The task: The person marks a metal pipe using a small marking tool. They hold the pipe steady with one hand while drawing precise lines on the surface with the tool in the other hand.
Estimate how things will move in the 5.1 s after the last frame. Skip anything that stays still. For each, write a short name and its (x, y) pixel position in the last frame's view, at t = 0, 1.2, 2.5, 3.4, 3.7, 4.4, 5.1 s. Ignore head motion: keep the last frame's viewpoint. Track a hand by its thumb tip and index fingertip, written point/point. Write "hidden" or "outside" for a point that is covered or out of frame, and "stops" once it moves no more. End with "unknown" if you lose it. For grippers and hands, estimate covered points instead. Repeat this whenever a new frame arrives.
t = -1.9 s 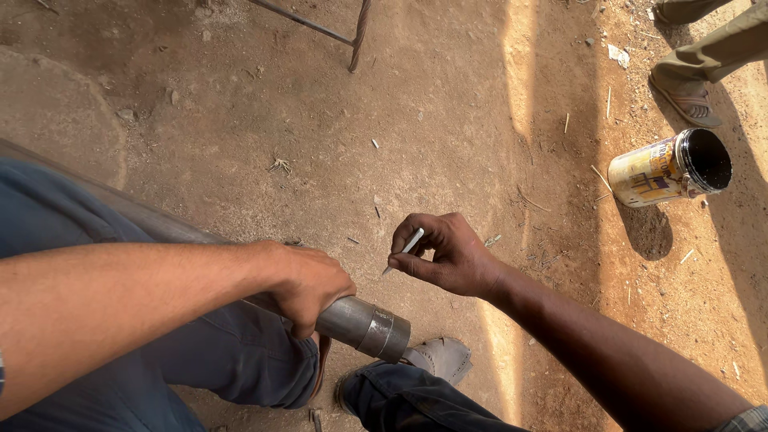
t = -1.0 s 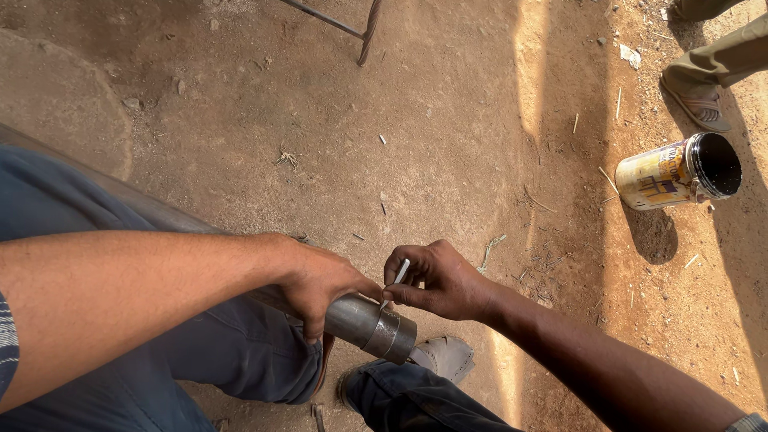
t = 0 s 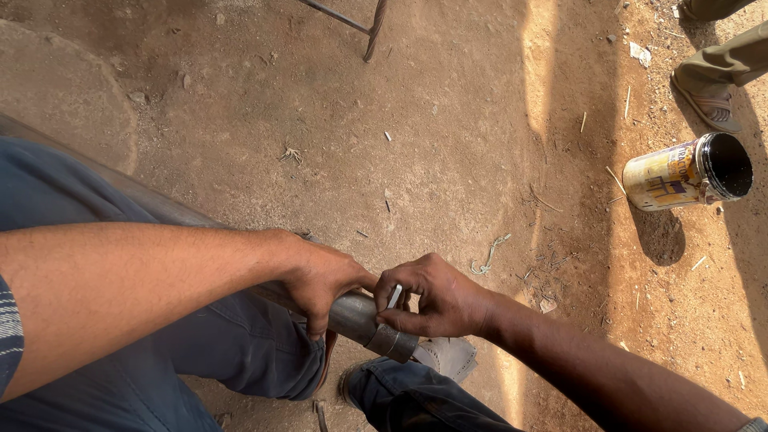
long gray metal pipe: (202, 221) (204, 223) (217, 241) (210, 221) (208, 224) stops
thin white marking stick: (391, 301) (400, 285) (432, 236) (408, 261) (399, 281) (375, 315) (376, 319)
left hand: (311, 346)/(380, 303) (313, 345)/(385, 298) (312, 328)/(342, 290) (300, 333)/(355, 291) (304, 337)/(388, 281) (306, 339)/(385, 290) (306, 338)/(387, 290)
right hand: (383, 317)/(382, 307) (390, 300)/(388, 291) (414, 249)/(417, 246) (394, 282)/(398, 272) (387, 298)/(388, 290) (373, 333)/(371, 323) (375, 333)/(372, 324)

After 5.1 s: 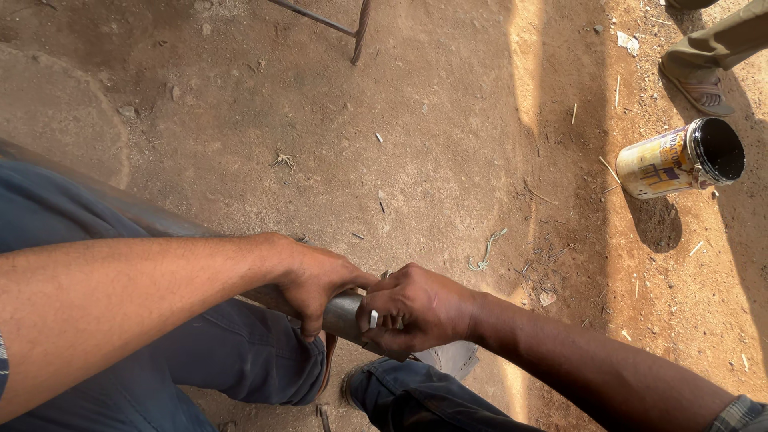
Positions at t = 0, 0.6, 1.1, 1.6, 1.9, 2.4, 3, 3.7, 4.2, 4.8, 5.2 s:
thin white marking stick: (373, 320) (380, 297) (384, 287) (367, 327) (379, 301) (404, 250) (404, 246) (396, 266) (393, 277) (390, 273) (382, 297)
left hand: (305, 343)/(385, 291) (304, 341)/(372, 296) (304, 341)/(373, 291) (304, 342)/(377, 291) (302, 344)/(376, 295) (300, 338)/(379, 288) (303, 331)/(339, 295) (297, 329)/(381, 280) (300, 334)/(382, 286) stops
right hand: (373, 334)/(369, 325) (378, 316)/(374, 307) (379, 305)/(378, 295) (368, 345)/(364, 335) (375, 324)/(373, 313) (393, 266)/(395, 259) (393, 260)/(397, 255) (383, 281)/(385, 273) (380, 297)/(380, 291) (382, 291)/(381, 286) (375, 316)/(371, 309)

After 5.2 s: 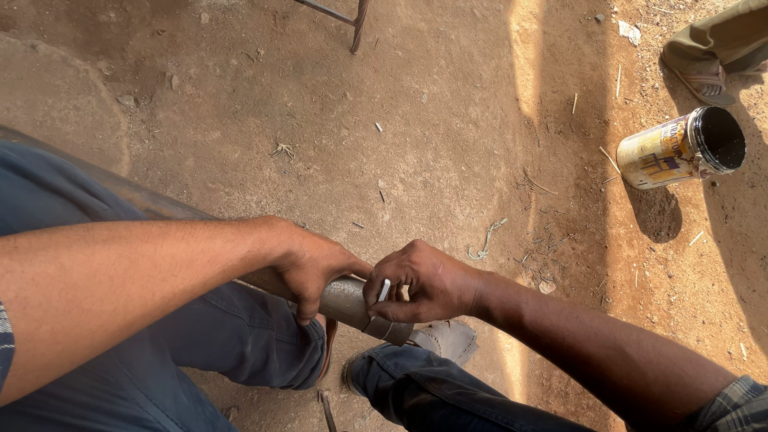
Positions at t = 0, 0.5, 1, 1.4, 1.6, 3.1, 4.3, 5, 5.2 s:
long gray metal pipe: (198, 215) (197, 216) (199, 217) (199, 224) (205, 240) (194, 220) stops
thin white marking stick: (383, 293) (392, 268) (389, 278) (402, 244) (411, 229) (392, 266) (387, 281) (389, 271) (389, 266)
left hand: (299, 327)/(378, 281) (299, 327)/(380, 280) (301, 327)/(377, 282) (300, 328)/(371, 282) (306, 313)/(341, 275) (306, 337)/(377, 283) (306, 339)/(376, 296) (306, 341)/(374, 291) (306, 339)/(373, 288)
right hand: (376, 311)/(372, 305) (382, 283)/(379, 277) (378, 299)/(375, 291) (388, 258)/(393, 254) (396, 242)/(402, 239) (380, 281)/(381, 273) (378, 299)/(376, 293) (378, 291)/(379, 283) (379, 283)/(380, 275)

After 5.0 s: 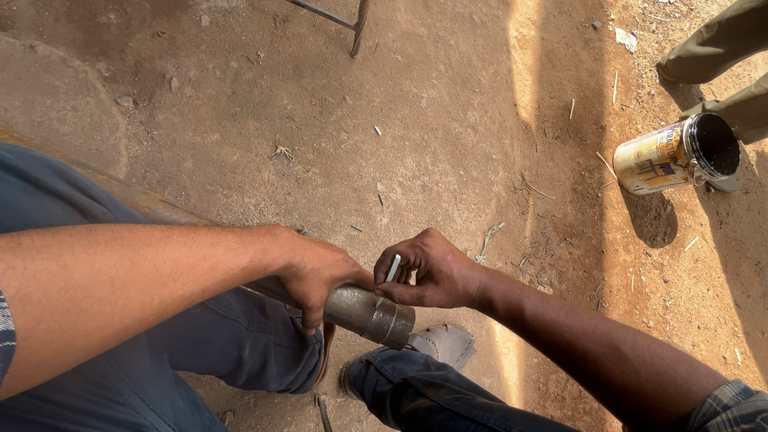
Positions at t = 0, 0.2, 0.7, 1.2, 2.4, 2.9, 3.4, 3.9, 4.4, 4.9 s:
thin white marking stick: (391, 271) (392, 266) (388, 285) (367, 317) (403, 248) (398, 257) (392, 264) (380, 293) (405, 243) (396, 256)
left hand: (309, 341)/(376, 292) (308, 339)/(375, 289) (309, 341)/(377, 294) (307, 342)/(377, 298) (297, 316)/(332, 289) (307, 326)/(379, 279) stops
right hand: (381, 291)/(381, 283) (381, 283)/(382, 276) (381, 299)/(377, 293) (365, 337)/(364, 330) (389, 260)/(393, 256) (383, 275)/(385, 271) (382, 282)/(383, 277) (371, 313)/(371, 307) (392, 259)/(394, 256) (385, 273)/(386, 269)

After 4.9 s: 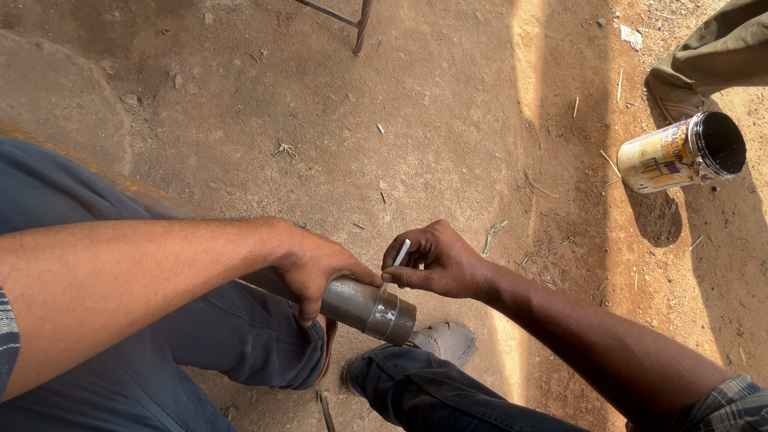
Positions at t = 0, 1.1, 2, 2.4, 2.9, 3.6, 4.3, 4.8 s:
long gray metal pipe: (194, 215) (195, 214) (191, 215) (188, 215) (208, 233) (209, 230) (193, 220) (200, 229)
thin white marking stick: (397, 259) (394, 258) (366, 324) (426, 198) (450, 237) stops
left hand: (304, 330)/(376, 282) (305, 332)/(378, 285) (304, 331)/(375, 292) (303, 332)/(380, 282) (368, 349)/(379, 298) (337, 332)/(351, 295) (336, 336)/(350, 297) (332, 331)/(344, 301)
right hand: (386, 277)/(386, 273) (384, 278)/(383, 272) (360, 341)/(363, 330) (409, 212)/(412, 215) (444, 244)/(448, 243) stops

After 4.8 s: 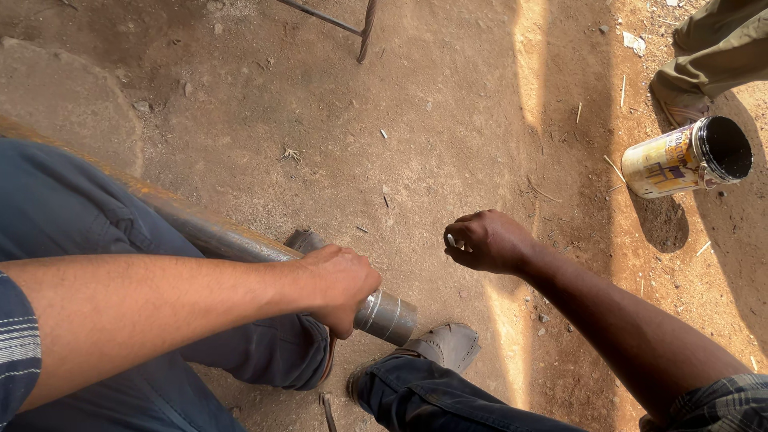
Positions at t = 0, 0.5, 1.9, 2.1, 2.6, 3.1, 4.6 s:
left hand: (337, 329)/(349, 301) (342, 333)/(351, 302) (342, 335)/(353, 301) (342, 335)/(352, 301) (342, 335)/(353, 300) (341, 335)/(352, 301) (336, 351)/(371, 286)

